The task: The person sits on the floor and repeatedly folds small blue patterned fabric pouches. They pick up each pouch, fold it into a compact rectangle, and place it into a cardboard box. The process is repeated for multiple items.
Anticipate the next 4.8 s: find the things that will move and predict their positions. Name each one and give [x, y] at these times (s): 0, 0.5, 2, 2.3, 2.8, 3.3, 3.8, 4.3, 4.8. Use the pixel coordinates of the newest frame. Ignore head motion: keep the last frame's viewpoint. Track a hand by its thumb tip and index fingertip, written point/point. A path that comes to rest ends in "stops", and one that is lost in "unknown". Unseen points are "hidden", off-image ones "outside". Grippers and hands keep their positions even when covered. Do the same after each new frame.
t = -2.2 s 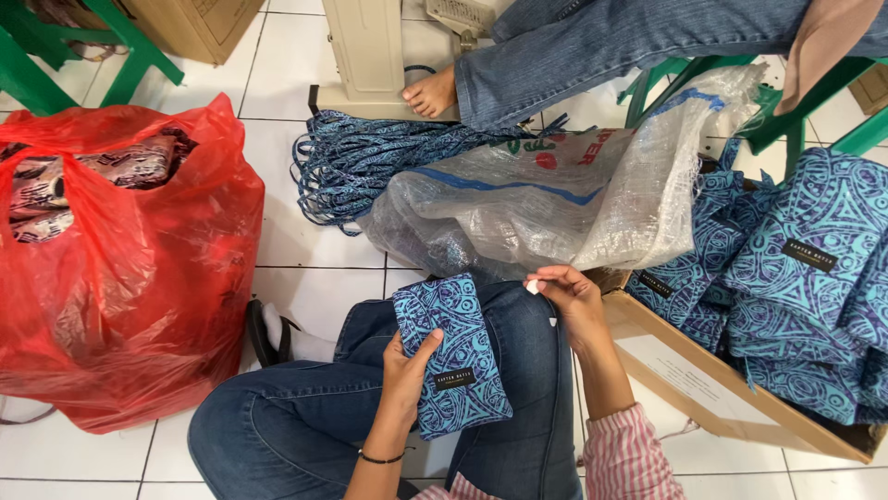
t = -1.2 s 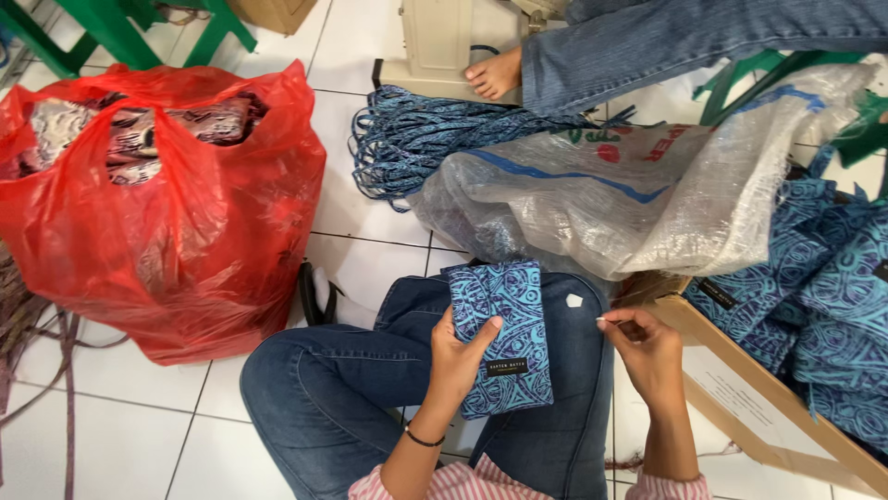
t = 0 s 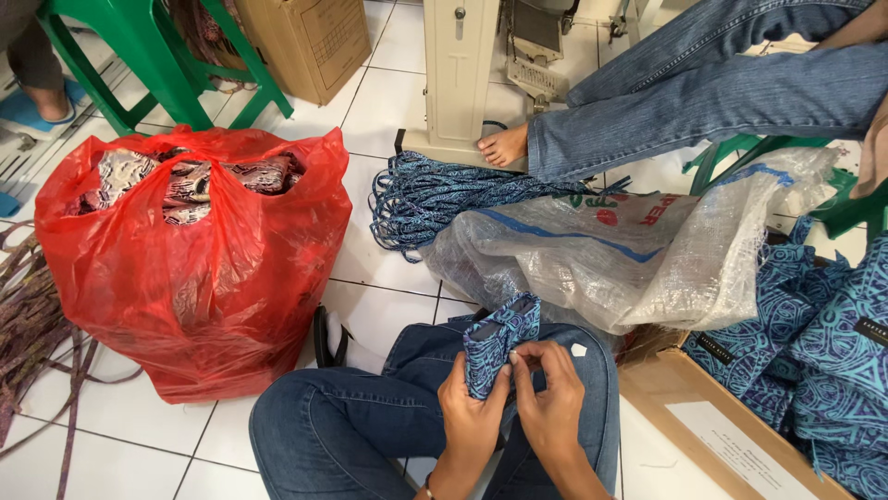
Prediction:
blue patterned fabric pouch: [499, 342] [504, 331] [508, 323] [518, 328] [516, 342] outside outside stops
left hand: [507, 366]/[495, 360] [508, 356]/[491, 347] [490, 333]/[482, 319] [495, 361]/[493, 348] [495, 373]/[490, 345] [395, 347]/[398, 329] [428, 344]/[432, 329] [454, 363]/[457, 353] [463, 358]/[465, 351]
right hand: [512, 357]/[519, 353] [518, 348]/[523, 347] [535, 371]/[537, 369] [540, 376]/[543, 374] [539, 385]/[543, 381] outside outside [573, 353]/[584, 345] [624, 447]/[626, 450]

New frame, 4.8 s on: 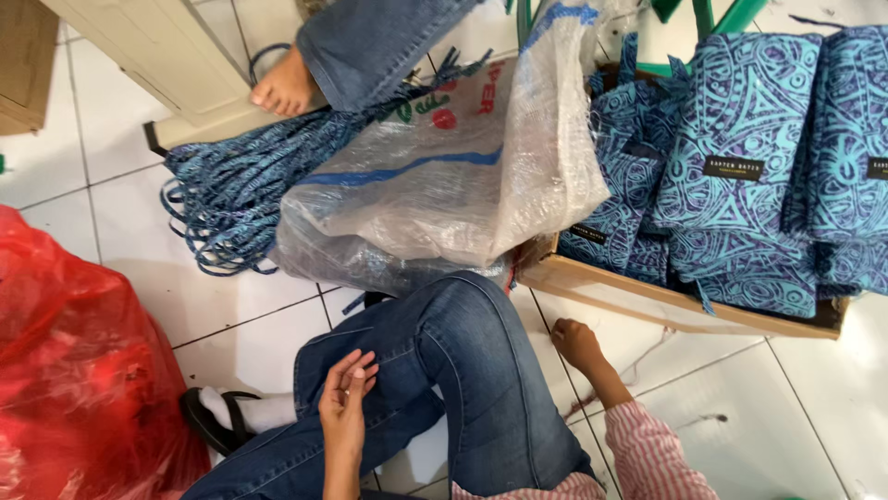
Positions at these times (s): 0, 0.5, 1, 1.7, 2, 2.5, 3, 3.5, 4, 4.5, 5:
blue patterned fabric pouch: hidden hidden hidden hidden hidden hidden hidden [621, 159] [370, 381] [438, 368] [442, 430]
translucent woven plastic sack: [451, 181] [451, 181] [433, 175] [394, 201] [391, 203] [413, 186] [419, 200] [366, 209] [218, 349] stops
left hand: [357, 369]/[360, 353] [348, 381]/[350, 368] [350, 385]/[349, 370] [359, 378]/[354, 366] [357, 380]/[352, 369] [352, 378]/[349, 364] [379, 298]/[310, 262] [219, 262]/[196, 240] [346, 390]/[332, 353] [423, 489]/[355, 436] [425, 456]/[406, 407]
right hand: [554, 333]/[556, 333] [598, 333]/[582, 317] [500, 153]/[500, 144] [410, 214]/[408, 204] [401, 226]/[396, 215] [437, 198]/[424, 185] [493, 207]/[463, 188] [682, 165]/[665, 67] [422, 363]/[391, 315] [450, 382]/[439, 353] [481, 425]/[443, 368]

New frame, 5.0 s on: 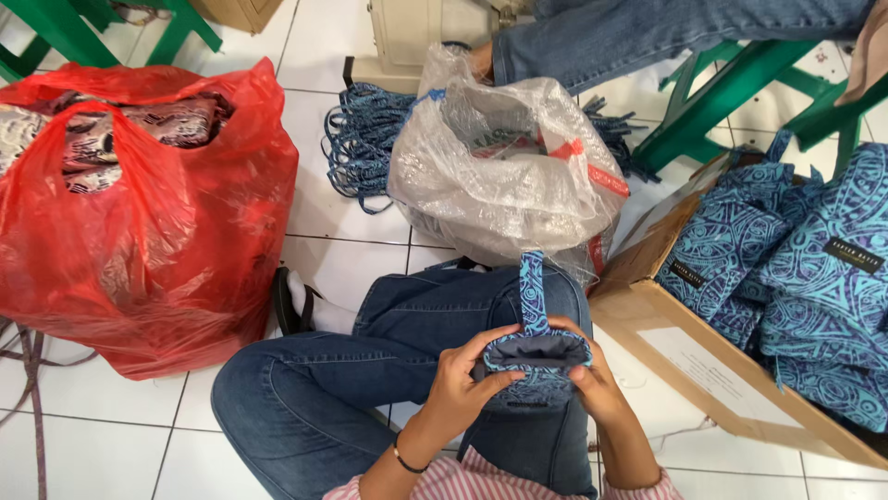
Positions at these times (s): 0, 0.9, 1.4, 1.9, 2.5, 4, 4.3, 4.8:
blue patterned fabric pouch: [536, 367] [533, 367] [516, 364] [520, 356] [522, 364] [525, 375] [525, 369] [534, 363]
left hand: [521, 375]/[518, 331] [519, 369]/[520, 359] [495, 343]/[500, 325] [516, 345]/[507, 312] [505, 327]/[505, 308] [502, 298]/[505, 300] [497, 293]/[503, 297] [497, 289]/[512, 288]
right hand: [577, 372]/[541, 329] [559, 328]/[557, 326] [532, 343]/[525, 331] [549, 329]/[537, 311] [554, 319]/[544, 310] [541, 352]/[528, 335] [539, 358]/[528, 342] [552, 354]/[541, 338]

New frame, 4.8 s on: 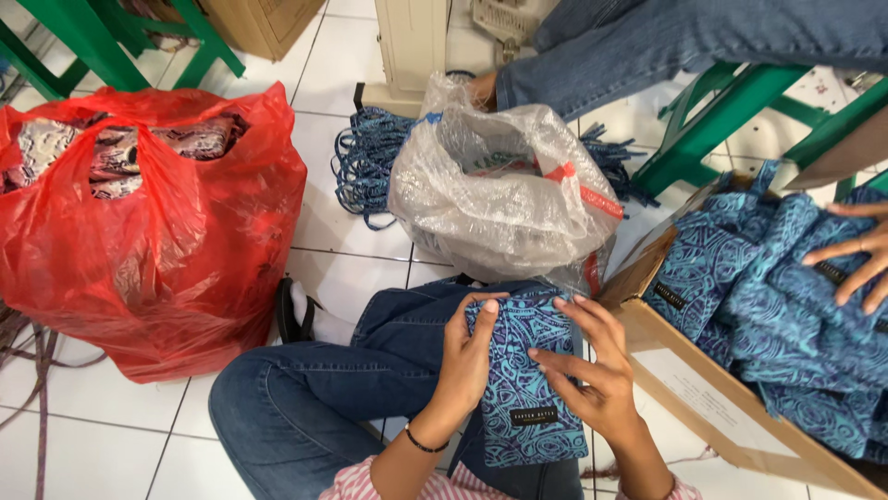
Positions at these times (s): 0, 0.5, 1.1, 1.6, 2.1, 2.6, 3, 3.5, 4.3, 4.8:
blue patterned fabric pouch: [529, 376] [520, 358] [527, 370] [541, 337] [534, 326] [524, 332] [515, 324] [508, 315] [521, 324] [525, 328]
left hand: [493, 302]/[508, 302] [524, 316]/[507, 278] [529, 327]/[520, 291] [545, 324]/[533, 278] [534, 310]/[530, 294] [525, 319]/[520, 301] [513, 306]/[507, 291] [513, 309]/[502, 290] [518, 316]/[512, 299] [524, 317]/[517, 294]
right hand: [547, 368]/[536, 351] [542, 349]/[573, 307] [557, 300]/[556, 281] [561, 268]/[565, 258] [552, 253]/[555, 245] [566, 267]/[564, 247] [547, 309]/[555, 290] [520, 305]/[523, 302] [566, 272]/[559, 247] [569, 262]/[552, 249]

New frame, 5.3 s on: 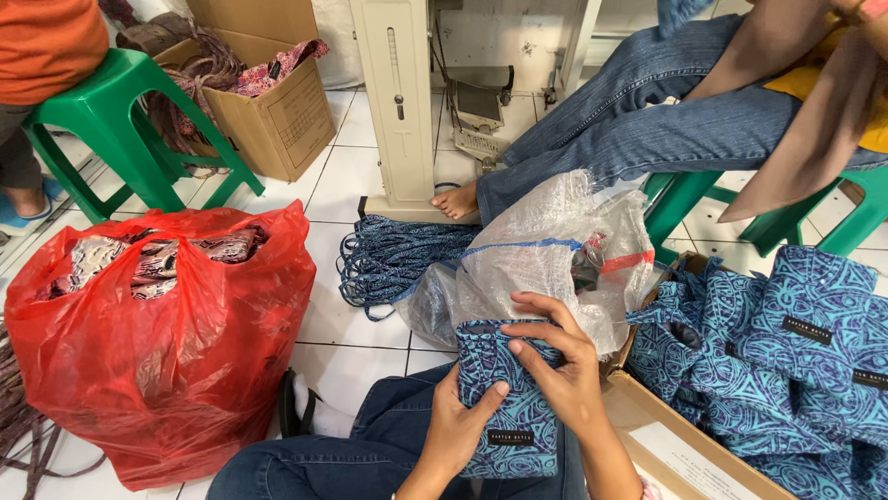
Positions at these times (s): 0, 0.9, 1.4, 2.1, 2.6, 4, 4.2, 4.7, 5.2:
blue patterned fabric pouch: [508, 399] [518, 399] [507, 396] [503, 392] [498, 391] [494, 388] [494, 387] [490, 374] [495, 373]
left hand: [504, 383]/[501, 364] [481, 328]/[488, 326] [479, 335]/[486, 331] [463, 330]/[481, 327] [463, 328]/[476, 326] [452, 324]/[463, 315] [455, 323]/[465, 314] [458, 318]/[467, 305] [484, 344]/[486, 335]
right hand: [510, 346]/[503, 325] [519, 370]/[523, 333] [505, 383]/[530, 312] [498, 392]/[495, 359] [497, 388]/[496, 373] [506, 380]/[497, 366] [502, 371]/[498, 363] [493, 364]/[491, 344] [510, 349]/[505, 331]

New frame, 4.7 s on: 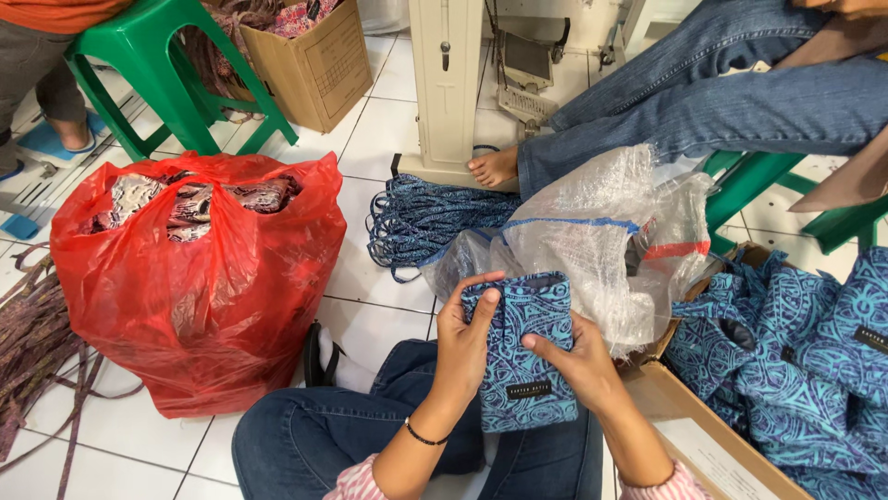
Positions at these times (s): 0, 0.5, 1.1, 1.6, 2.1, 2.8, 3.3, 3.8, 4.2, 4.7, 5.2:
blue patterned fabric pouch: [523, 351] [527, 351] [537, 365] [538, 363] [536, 358] [533, 358] [537, 375] [523, 359] [524, 360] stops
left hand: [496, 290]/[505, 278] [520, 320]/[521, 311] [541, 341]/[539, 325] [542, 343]/[536, 321] [536, 346]/[532, 320] [532, 344]/[530, 326] [531, 354]/[533, 332] [521, 343]/[520, 325] [517, 338]/[519, 325] [529, 344]/[526, 327] [525, 340]/[524, 328]
right hand: [526, 341]/[524, 321] [545, 328]/[541, 309] [585, 298]/[564, 299] [544, 307]/[560, 269] [540, 302]/[560, 265] [573, 283]/[554, 275] [570, 323]/[549, 293] [551, 354]/[539, 337] [542, 348]/[539, 332] [579, 299]/[563, 282] [557, 362]/[548, 343]

